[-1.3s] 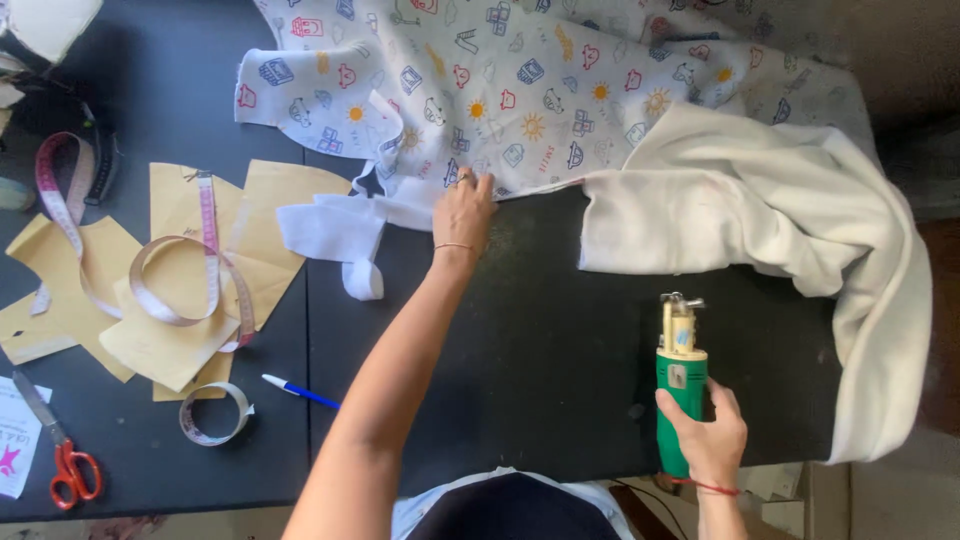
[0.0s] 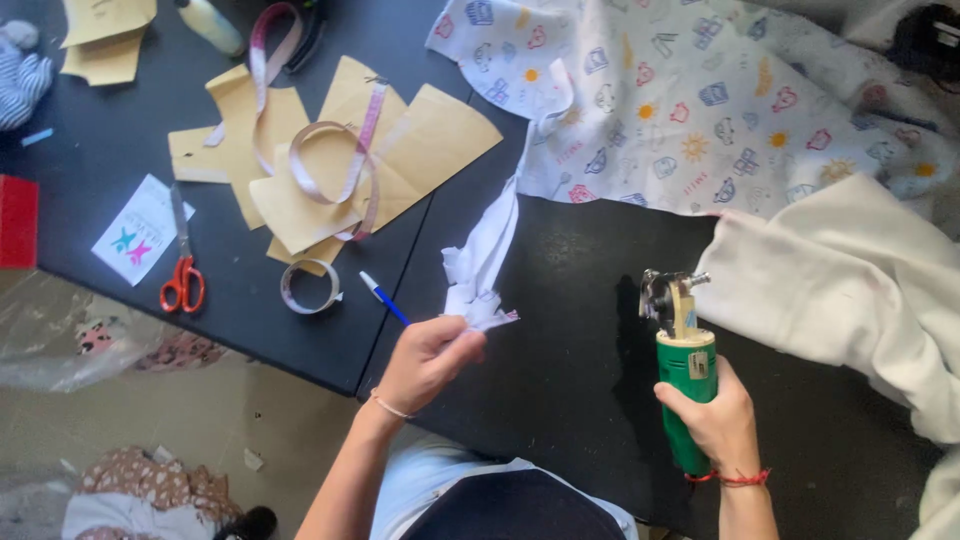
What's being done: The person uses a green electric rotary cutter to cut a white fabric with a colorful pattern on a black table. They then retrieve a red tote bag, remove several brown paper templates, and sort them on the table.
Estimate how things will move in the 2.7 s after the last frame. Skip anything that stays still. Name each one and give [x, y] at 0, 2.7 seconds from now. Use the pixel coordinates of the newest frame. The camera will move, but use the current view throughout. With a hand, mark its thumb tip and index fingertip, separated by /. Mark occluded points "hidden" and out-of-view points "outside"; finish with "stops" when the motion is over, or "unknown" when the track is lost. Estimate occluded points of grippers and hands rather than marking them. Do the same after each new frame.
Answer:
green electric rotary cutter: [684, 375] [573, 402]
left hand: [484, 337]/[479, 358] [149, 328]/[154, 319]
right hand: [656, 384]/[685, 364] [571, 432]/[626, 408]

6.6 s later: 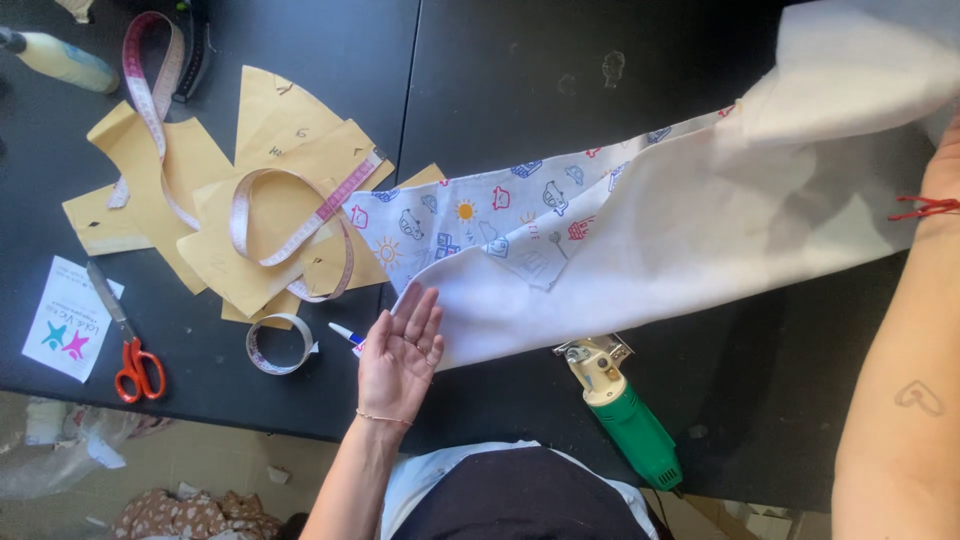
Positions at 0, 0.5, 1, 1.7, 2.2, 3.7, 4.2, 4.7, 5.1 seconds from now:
white fabric with colorful print: [660, 218] [664, 227] [624, 238] [571, 254] [603, 258] stops
brown paper bodice template: [158, 177] [158, 177] [158, 177] [152, 195] [117, 209] [264, 225] [168, 237] [127, 254] [127, 254]
wide folded brown paper sleeve template: [282, 117] [282, 117] [282, 117] [282, 117] [282, 117] [282, 117] [207, 131] [135, 157] [135, 157]
tapered brown paper template: [278, 213] [278, 213] [278, 213] [278, 213] [278, 213] [278, 213] [269, 163] [202, 173] [202, 173]
long taped brown paper template: [353, 247] [353, 247] [353, 247] [353, 247] [353, 247] [353, 247] [334, 193] [298, 191] [294, 178]
pink and white measuring tape: [247, 210] [247, 210] [247, 210] [247, 210] [247, 210] [247, 210] [167, 150] [149, 173] [149, 173]
left hand: [383, 312]/[418, 285] [389, 299]/[418, 276] [260, 284]/[250, 267] [223, 262]/[209, 251] [123, 279]/[120, 283] [348, 276]/[368, 245] [277, 220]/[240, 189] [245, 236]/[251, 198] [287, 228]/[305, 186]

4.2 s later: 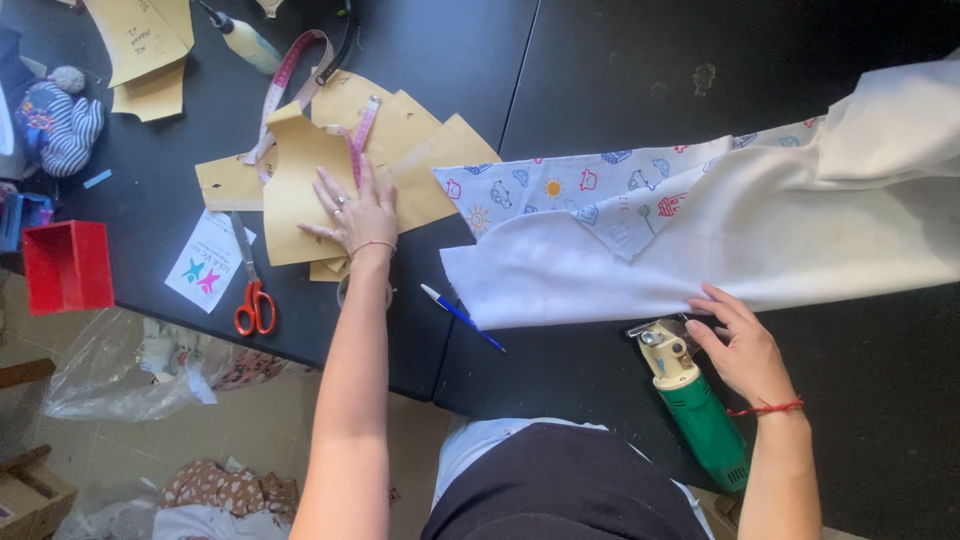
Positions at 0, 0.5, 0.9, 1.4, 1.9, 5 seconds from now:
white fabric with colorful print: [705, 225] [705, 225] [705, 225] [705, 225] [705, 225] [748, 228]
brown paper bodice template: [305, 187] [279, 194] stops
wide folded brown paper sleeve template: [353, 102] [306, 110] [306, 110] [306, 110] [325, 113] [424, 128]
tapered brown paper template: [396, 132] [367, 128] stops
long taped brown paper template: [438, 168] [413, 159] [405, 153] [398, 149] [452, 224] [452, 224]
pink and white measuring tape: [322, 112] [351, 176] stops
left hand: [390, 185]/[364, 156] [364, 194]/[377, 160] [394, 196]/[417, 159] [382, 204]/[402, 170] [335, 111]/[342, 101] [480, 253]/[492, 268]

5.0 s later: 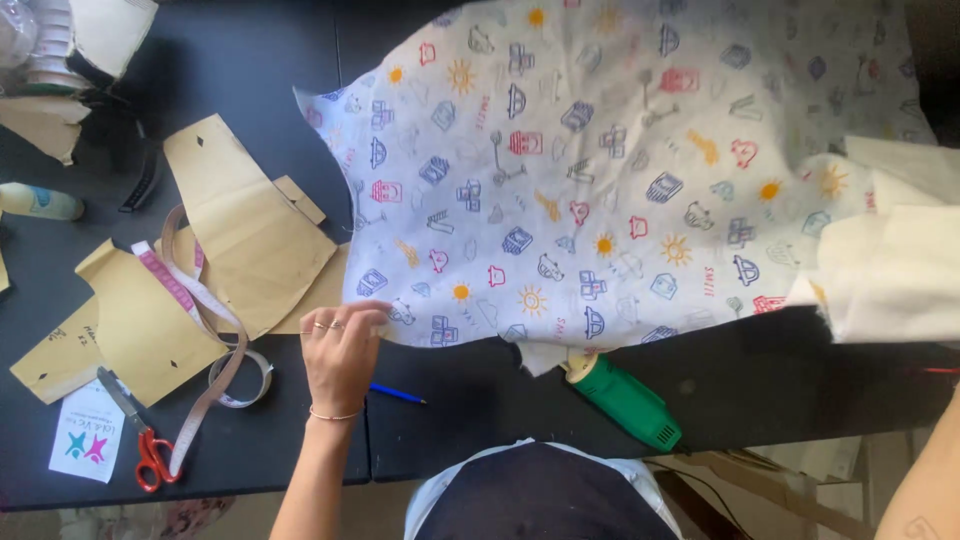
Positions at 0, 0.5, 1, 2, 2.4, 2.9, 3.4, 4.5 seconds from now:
white fabric with colorful print: [630, 187] [628, 195] [650, 181] [663, 157] stops
wide folded brown paper sleeve template: [245, 225] [245, 225] [239, 214] [518, 211] [527, 240] [339, 276] [255, 267] hidden
left hand: [367, 313]/[384, 324] [396, 356]/[410, 350] [319, 260]/[316, 268] [452, 324]/[436, 292] [435, 310]/[394, 272] [257, 314]/[252, 319] [261, 355]/[215, 399] outside

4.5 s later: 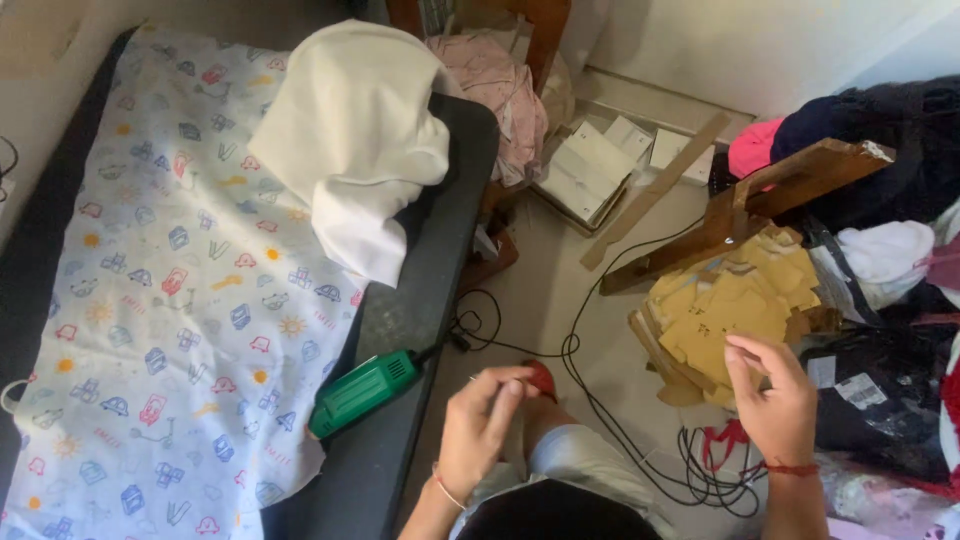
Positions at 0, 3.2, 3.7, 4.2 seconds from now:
red tote bag: hidden outside outside [678, 24]
stack of brown paper templates: hidden outside outside [689, 14]
left hand: [516, 382]/[529, 372] outside outside outside
right hand: [731, 352]/[730, 339] outside outside outside

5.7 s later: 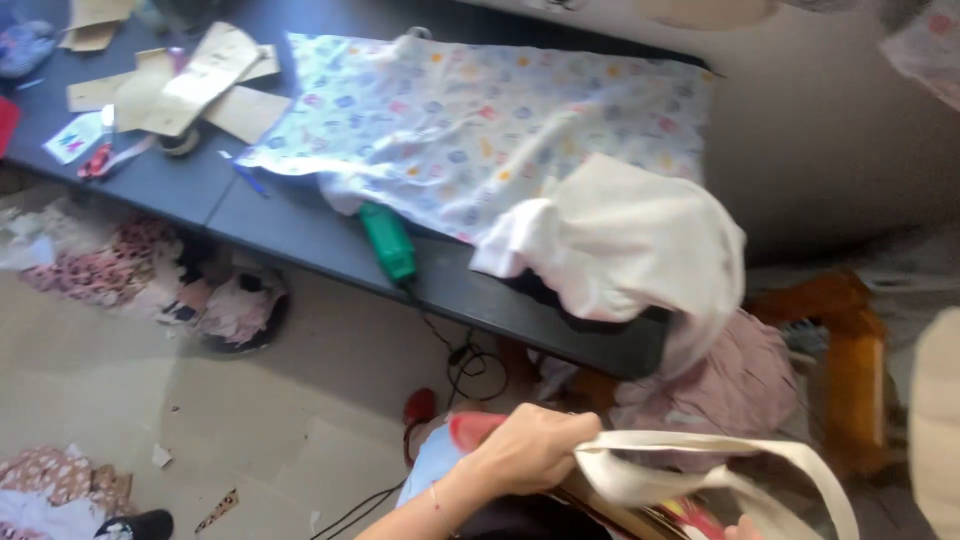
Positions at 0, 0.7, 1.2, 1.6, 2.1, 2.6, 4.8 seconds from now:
green electric rotary cutter: [387, 240] [385, 238] [384, 236] [375, 259] [469, 256] [453, 241] [453, 241]
red tote bag: [578, 488] [95, 148] [246, 129] [256, 129] [227, 103] [267, 135] outside
stack of brown paper templates: hidden [306, 178] [350, 178] [374, 166] [366, 142] [379, 141] [431, 161]
left hand: [580, 450]/[574, 445] outside [284, 68]/[281, 46] [269, 75]/[286, 60] [201, 42]/[209, 34] [189, 127]/[180, 109] outside
right hand: [883, 445]/[878, 473] [161, 117]/[175, 149] [368, 254]/[397, 223] [359, 273]/[395, 242] [447, 265]/[485, 255] [396, 179]/[411, 169] [408, 183]/[422, 176]

